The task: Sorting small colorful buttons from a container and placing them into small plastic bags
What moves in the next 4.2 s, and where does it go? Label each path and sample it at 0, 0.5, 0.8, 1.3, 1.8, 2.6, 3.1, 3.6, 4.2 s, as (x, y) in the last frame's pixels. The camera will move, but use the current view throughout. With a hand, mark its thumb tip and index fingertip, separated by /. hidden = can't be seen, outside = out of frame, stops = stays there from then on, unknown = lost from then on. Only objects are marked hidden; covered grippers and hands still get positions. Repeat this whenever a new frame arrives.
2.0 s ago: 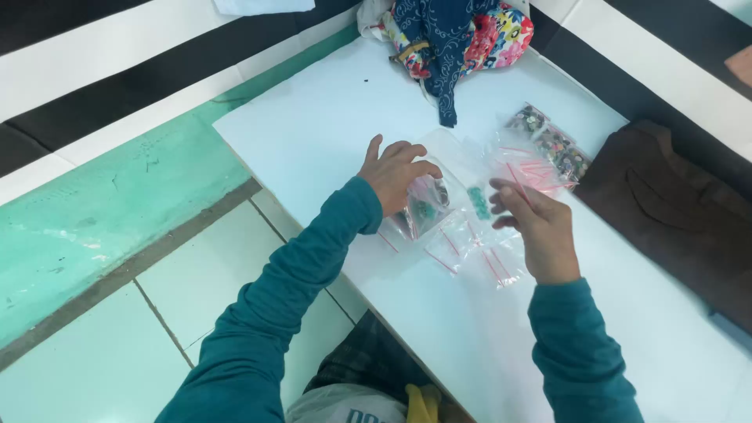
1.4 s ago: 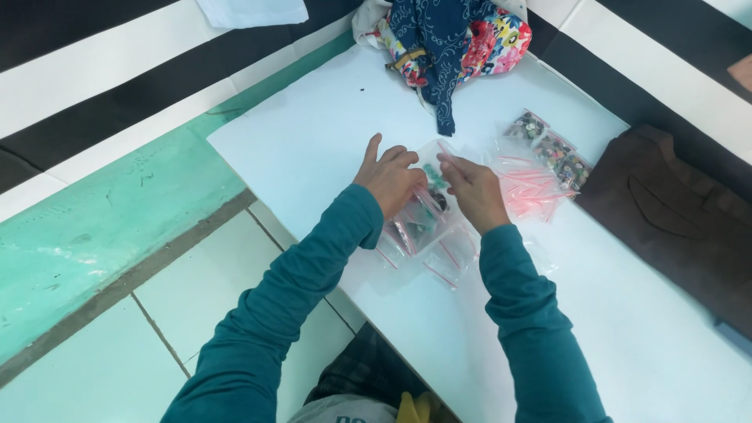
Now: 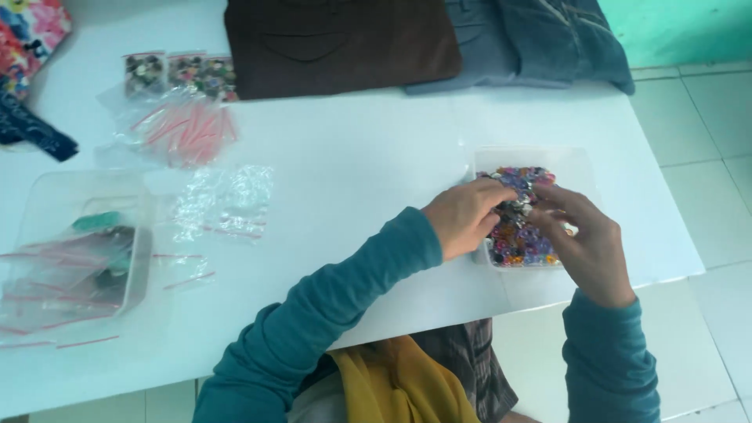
left hand: (496, 218)/(515, 194) (518, 205)/(498, 191) (497, 216)/(505, 188) (524, 221)/(534, 193) (496, 217)/(515, 194) (519, 212)/(526, 215) (546, 177)/(517, 197) (549, 171)/(537, 192) (526, 185)/(528, 186)
right hand: (532, 214)/(534, 186) (524, 254)/(532, 183) (531, 221)/(535, 177) (555, 222)/(550, 190) (553, 239)/(543, 209) (549, 219)/(529, 187) (553, 226)/(530, 216) (558, 224)/(541, 227) (556, 198)/(543, 187)

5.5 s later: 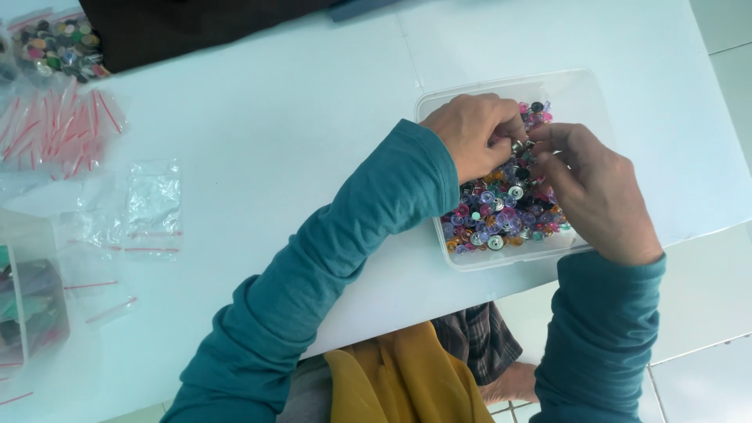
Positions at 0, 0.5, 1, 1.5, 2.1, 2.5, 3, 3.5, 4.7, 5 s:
shiny metal button: hidden (521, 160) (526, 152) (525, 121) (525, 119) (525, 117) (522, 117) (521, 116) (379, 140) (305, 163)
shiny metal button: hidden hidden hidden hidden hidden hidden (506, 190) (517, 174) (424, 163) (315, 165)
left hand: (505, 140)/(518, 140) (515, 152)/(524, 150) (526, 164)/(534, 148) (523, 135)/(530, 109) (521, 132)/(532, 105) (522, 130)/(529, 105) (520, 128)/(529, 104) (518, 130)/(527, 104) (384, 153)/(377, 129) (309, 174)/(299, 155)
right hand: (546, 154)/(532, 136) (531, 163)/(522, 160) (536, 160)/(531, 158) (513, 184)/(505, 175) (524, 166)/(508, 138) (509, 184)/(486, 158) (513, 202)/(491, 164) (529, 177)/(506, 161) (431, 155)/(425, 162) (325, 157)/(303, 159)

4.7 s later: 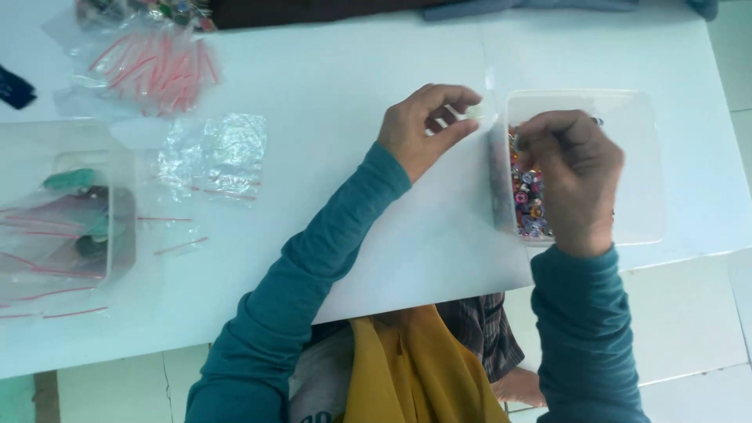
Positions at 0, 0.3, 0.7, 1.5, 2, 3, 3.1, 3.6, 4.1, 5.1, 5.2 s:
shiny metal button: (474, 113) (378, 134) (373, 136) (366, 131) stops
shiny metal button: (515, 136) (393, 135) stops
shiny metal button: hidden hidden hidden hidden hidden hidden hidden (574, 143) (411, 139) (365, 149) (364, 149)
shiny metal button: hidden hidden hidden hidden hidden hidden hidden (580, 156) (490, 171) (392, 153) (391, 155)
left hand: (476, 125)/(475, 103) (380, 144)/(376, 125) (376, 146)/(377, 123) (488, 166)/(503, 157) (520, 203)/(517, 216) (529, 150)/(530, 158) (529, 151)/(527, 158) (567, 145)/(567, 141) (408, 142)/(406, 137) (371, 153)/(372, 144) (369, 154)/(370, 142)
right hand: (529, 127)/(524, 132) (410, 127)/(392, 124) (401, 127)/(389, 122) (524, 199)/(514, 187) (535, 219)/(542, 177) (561, 175)/(562, 162) (556, 176)/(556, 160) (589, 157)/(587, 154) (484, 186)/(494, 144) (396, 154)/(389, 138) (396, 154)/(391, 137)

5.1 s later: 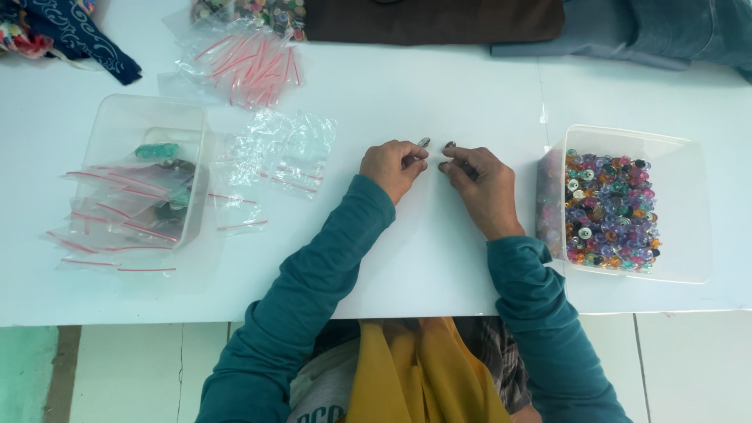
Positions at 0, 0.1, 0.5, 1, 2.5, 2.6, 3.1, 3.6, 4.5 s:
shiny metal button: hidden hidden hidden hidden hidden hidden (610, 209) (603, 207) (618, 190)
left hand: (422, 164)/(424, 156) (421, 165)/(422, 154) (483, 177)/(483, 169) (563, 241)/(561, 247) (618, 211)/(597, 210) (612, 210)/(598, 214) (614, 216)/(610, 205) (599, 209)/(605, 203) (610, 191)/(627, 182)
right hand: (449, 167)/(446, 151) (451, 166)/(449, 150) (497, 200)/(495, 182) (627, 231)/(621, 217) (633, 219)/(636, 207) (669, 230)/(644, 214) (634, 244)/(593, 223) (666, 234)/(646, 203) (612, 213)/(597, 193)

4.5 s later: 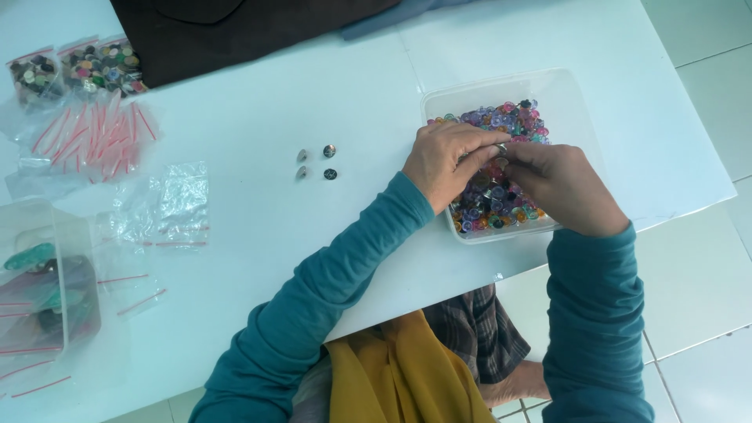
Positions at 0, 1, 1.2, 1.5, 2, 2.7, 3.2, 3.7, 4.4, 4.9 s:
shiny metal button: (502, 147) (412, 191) (331, 202) (315, 198) (311, 199) stops
shiny metal button: hidden (453, 162) (383, 204) (342, 194) (331, 188) stops
shiny metal button: hidden hidden hidden hidden hidden hidden hidden hidden (517, 138) (371, 194)
shiny metal button: hidden hidden hidden hidden hidden hidden hidden hidden (523, 149) (420, 193)
left hand: (495, 150)/(507, 136) (408, 196)/(405, 189) (324, 207)/(322, 202) (311, 204)/(306, 202) (308, 202)/(300, 184) (522, 234)/(490, 233) (503, 215)/(479, 220) (498, 156)/(501, 148) (514, 138)/(510, 144) (369, 189)/(370, 184)
right hand: (509, 170)/(490, 153) (468, 169)/(454, 162) (375, 203)/(354, 199) (339, 200)/(319, 182) (333, 200)/(313, 180) (557, 199)/(529, 204) (535, 189)/(524, 174) (528, 185)/(517, 169) (531, 146)/(526, 137) (430, 192)/(422, 190)

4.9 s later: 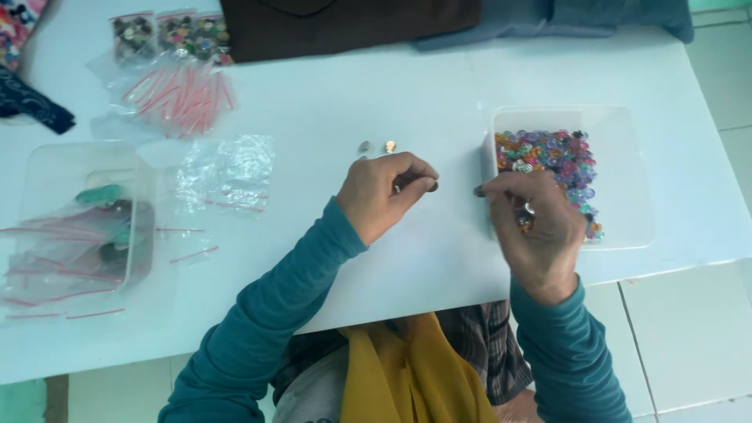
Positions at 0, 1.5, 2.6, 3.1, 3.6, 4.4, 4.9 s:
shiny metal button: (432, 186) (357, 204) stops
shiny metal button: (479, 190) (382, 190) stops
shiny metal button: hidden hidden hidden hidden hidden (560, 163) (553, 147)
left hand: (432, 180)/(433, 176) (571, 268)/(529, 236) (570, 245)/(504, 247) (557, 199)/(523, 188) (532, 198)/(530, 201) (552, 165)/(565, 155) (551, 150)/(559, 141)
right hand: (492, 190)/(487, 186) (564, 238)/(562, 237) (562, 218)/(594, 254) (629, 167)/(587, 165) (589, 169)/(585, 155) (578, 162)/(571, 161) (535, 219)/(517, 210)

